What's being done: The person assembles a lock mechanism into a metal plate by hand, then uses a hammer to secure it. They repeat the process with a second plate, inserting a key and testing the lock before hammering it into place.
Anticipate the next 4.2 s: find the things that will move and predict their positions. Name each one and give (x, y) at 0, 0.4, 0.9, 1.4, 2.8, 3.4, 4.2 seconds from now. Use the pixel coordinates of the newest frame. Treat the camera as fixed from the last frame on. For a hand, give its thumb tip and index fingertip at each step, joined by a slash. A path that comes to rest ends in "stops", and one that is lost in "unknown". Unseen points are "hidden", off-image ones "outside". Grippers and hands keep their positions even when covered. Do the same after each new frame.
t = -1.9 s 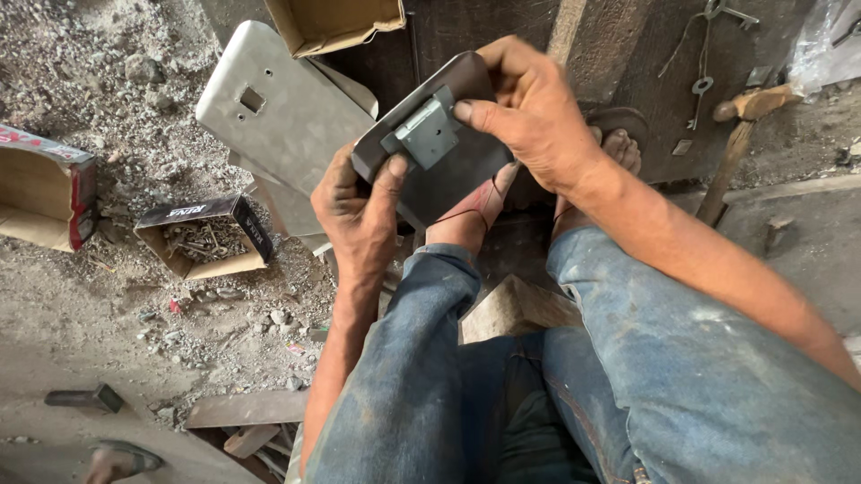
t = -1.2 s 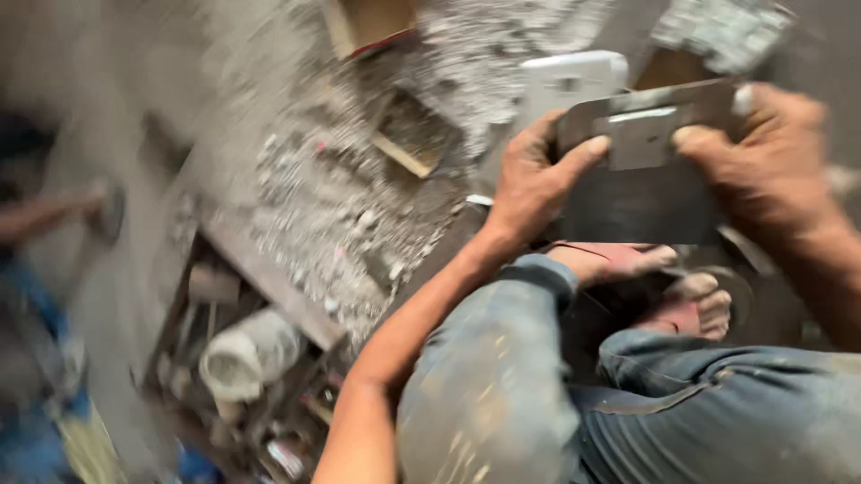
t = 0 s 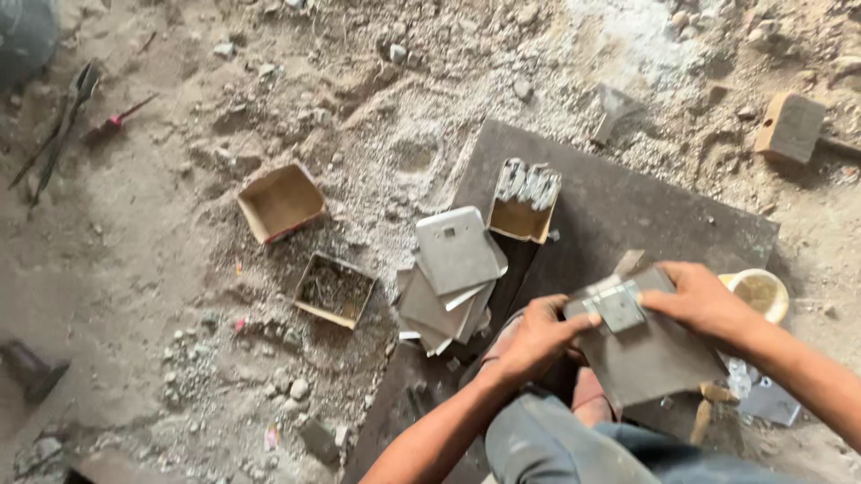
metal plate with lock mechanism: (643, 339) (671, 312) (656, 325) (636, 307) (662, 309) (689, 326) (679, 257)
left hand: (597, 318)/(594, 316) (631, 283)/(622, 284) (609, 295)/(607, 299) (594, 295)/(595, 292) (622, 287)/(630, 302) (639, 318)/(635, 330) (660, 267)/(653, 274)
right hand: (642, 297)/(636, 292) (677, 277)/(678, 277) (668, 293)/(670, 291) (653, 296)/(662, 282) (692, 334)/(703, 314) (730, 327)/(755, 318) (714, 287)/(694, 282)

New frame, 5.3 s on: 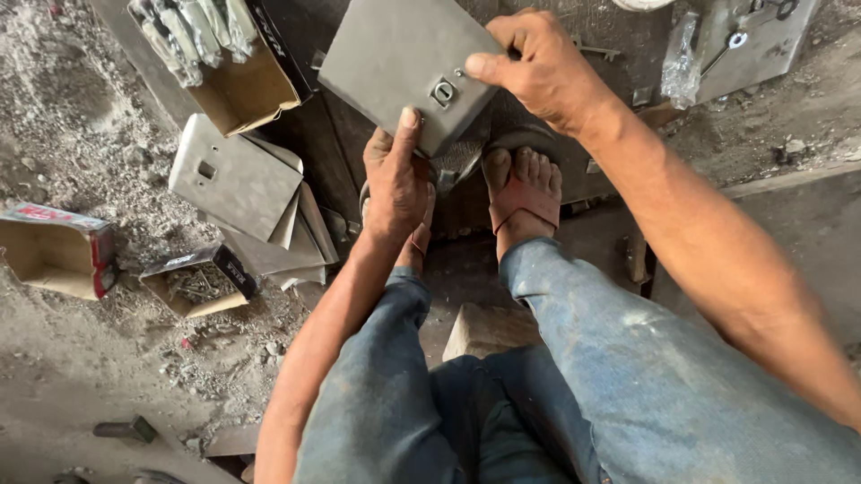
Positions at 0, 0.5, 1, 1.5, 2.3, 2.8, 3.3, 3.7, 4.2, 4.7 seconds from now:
metal plate with lock mechanism: (408, 65) (389, 72) (358, 86) (399, 118) (390, 118) (375, 105) (378, 101) (383, 93) (389, 96) (388, 110)
wooden-handled hammer: (658, 118) (658, 118) (658, 118) (658, 118) (658, 118) (658, 118) (658, 118) (658, 118) (644, 143) (568, 159)
left hand: (403, 119)/(418, 110) (392, 93)/(405, 94) (359, 111)/(377, 107) (378, 164)/(394, 155) (381, 171)/(395, 163) (368, 138)/(386, 137) (383, 120)/(390, 119) (399, 115)/(394, 108) (396, 109)/(382, 102) (393, 112)/(383, 110)
right hand: (467, 65)/(513, 76) (459, 59)/(494, 65) (423, 64)/(424, 37) (454, 149)/(441, 148) (440, 153)/(456, 58) (397, 135)/(401, 66) (398, 137)/(405, 58) (408, 135)/(416, 55) (601, 176)/(646, 141) (564, 218)/(574, 215)

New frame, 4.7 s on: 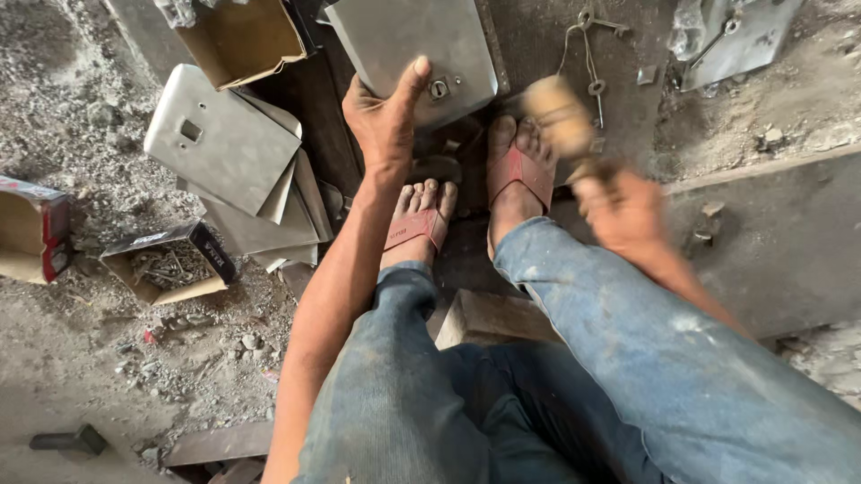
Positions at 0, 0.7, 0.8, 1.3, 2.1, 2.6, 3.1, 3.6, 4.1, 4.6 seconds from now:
metal plate with lock mechanism: (414, 54) (403, 54) (401, 53) (405, 44) (403, 40) (403, 38) (398, 41) (396, 39) (397, 37) (426, 99)
wooden-handled hammer: (572, 137) (512, 106) (514, 115) (510, 117) (586, 98) (514, 134) (521, 92) (490, 112) (516, 88) (551, 122)
left hand: (423, 53)/(406, 56) (410, 54)/(395, 53) (408, 54)/(395, 53) (411, 54)/(398, 50) (409, 57)/(396, 54) (408, 56)/(395, 55) (405, 58)/(390, 54) (406, 56)/(393, 53) (406, 57)/(391, 57) (413, 142)/(386, 126)
right hand: (586, 181)/(593, 180) (522, 145)/(540, 156) (530, 153)/(539, 174) (546, 159)/(549, 161) (571, 160)/(566, 168) (538, 161)/(546, 162) (545, 139)/(556, 165) (529, 151)/(550, 159) (547, 138)/(560, 159) (560, 104)/(582, 66)

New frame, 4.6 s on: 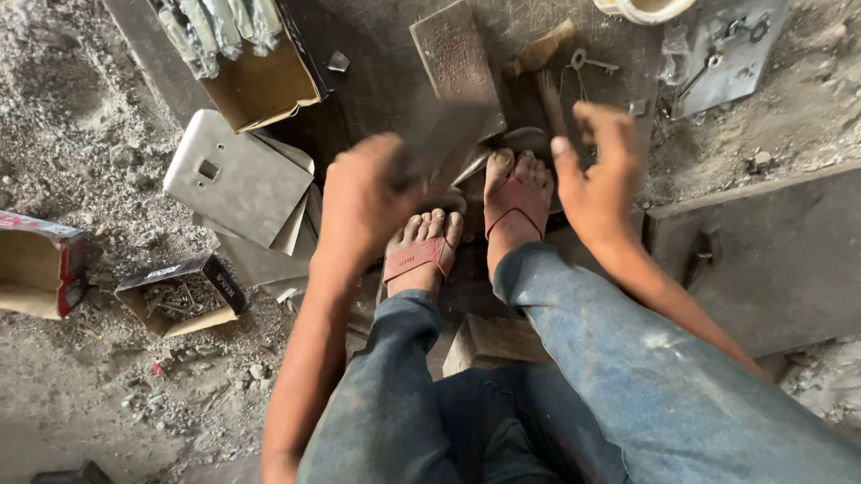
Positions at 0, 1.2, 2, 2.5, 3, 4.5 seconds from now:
metal plate with lock mechanism: (437, 141) (457, 204) (427, 114) (412, 85) (412, 80) (413, 102)
wooden-handled hammer: (550, 91) (550, 91) (550, 91) (550, 91) (550, 91) (482, 83)
left hand: (426, 180)/(401, 166) (429, 179)/(393, 144) (393, 85)/(389, 92) (380, 40)/(377, 49) (411, 71)/(352, 54) (407, 82)/(349, 75)
right hand: (562, 142)/(580, 108) (497, 195)/(470, 172) (434, 84)/(448, 51) (412, 51)/outside (435, 59)/outside (515, 121)/(553, 128)

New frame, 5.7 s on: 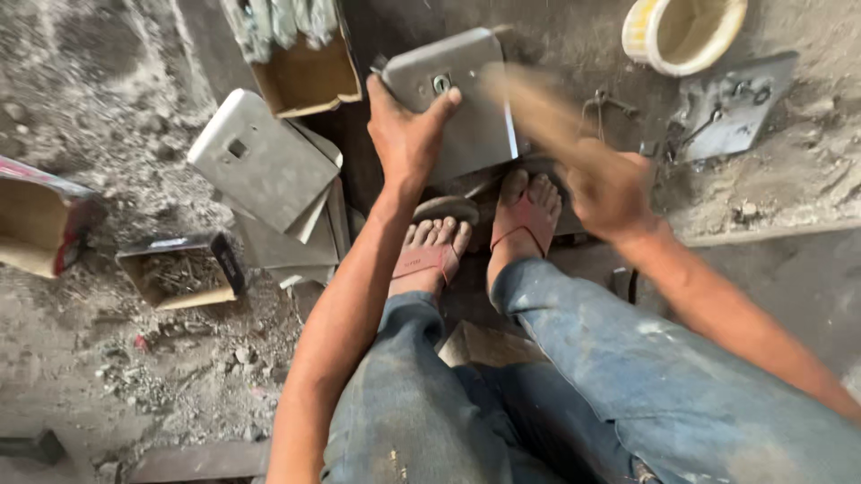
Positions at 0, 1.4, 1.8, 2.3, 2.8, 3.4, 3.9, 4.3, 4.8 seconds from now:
metal plate with lock mechanism: (457, 105) (454, 104) (454, 104) (458, 105) (477, 131) (486, 133) (476, 136) (470, 147) (472, 143)
wooden-handled hammer: (549, 118) (628, 119) (612, 133) (531, 106) (583, 145) (594, 143) (564, 144) (540, 144) (529, 138)
left hand: (456, 94)/(401, 80) (451, 93)/(395, 78) (451, 93)/(397, 79) (453, 93)/(398, 77) (473, 129)/(449, 93) (479, 124)/(453, 119) (472, 134)/(442, 111) (466, 129)/(444, 93) (470, 126)/(451, 86)
right hand: (569, 168)/(577, 164) (591, 170)/(592, 181) (564, 150)/(576, 152) (555, 153)/(577, 164) (580, 189)/(597, 173) (587, 168)/(581, 168) (572, 180)/(582, 148) (555, 167)/(564, 132) (547, 164)/(555, 133)

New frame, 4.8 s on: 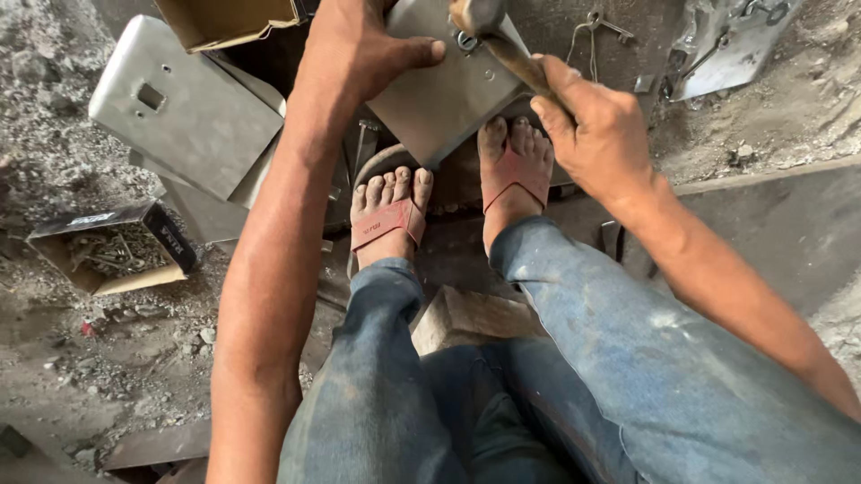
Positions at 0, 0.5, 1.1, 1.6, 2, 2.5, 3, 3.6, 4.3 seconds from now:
metal plate with lock mechanism: (441, 78) (444, 75) (444, 78) (448, 64) (448, 64) (448, 64) (448, 64) (448, 64) (441, 56)
wooden-handled hammer: (514, 59) (502, 57) (510, 51) (546, 85) (544, 82) (554, 84) (562, 68) (674, 52) (622, 73)
short steel punch: hidden hidden hidden hidden hidden (330, 57) outside (493, 2) (484, 16)
left hand: (437, 52)/outside (438, 57)/(408, 15) (439, 51)/outside (362, 92)/(331, 91) (365, 106)/(330, 105) (361, 72)/(345, 51) (502, 14)/outside (504, 25)/outside (482, 44)/outside
right hand: (535, 99)/(545, 57) (531, 107)/(539, 62) (533, 98)/(546, 60) (554, 132)/(566, 96) (552, 133)/(563, 94) (561, 135)/(574, 94) (572, 124)/(585, 85) (656, 95)/(679, 93) (618, 131)/(637, 96)

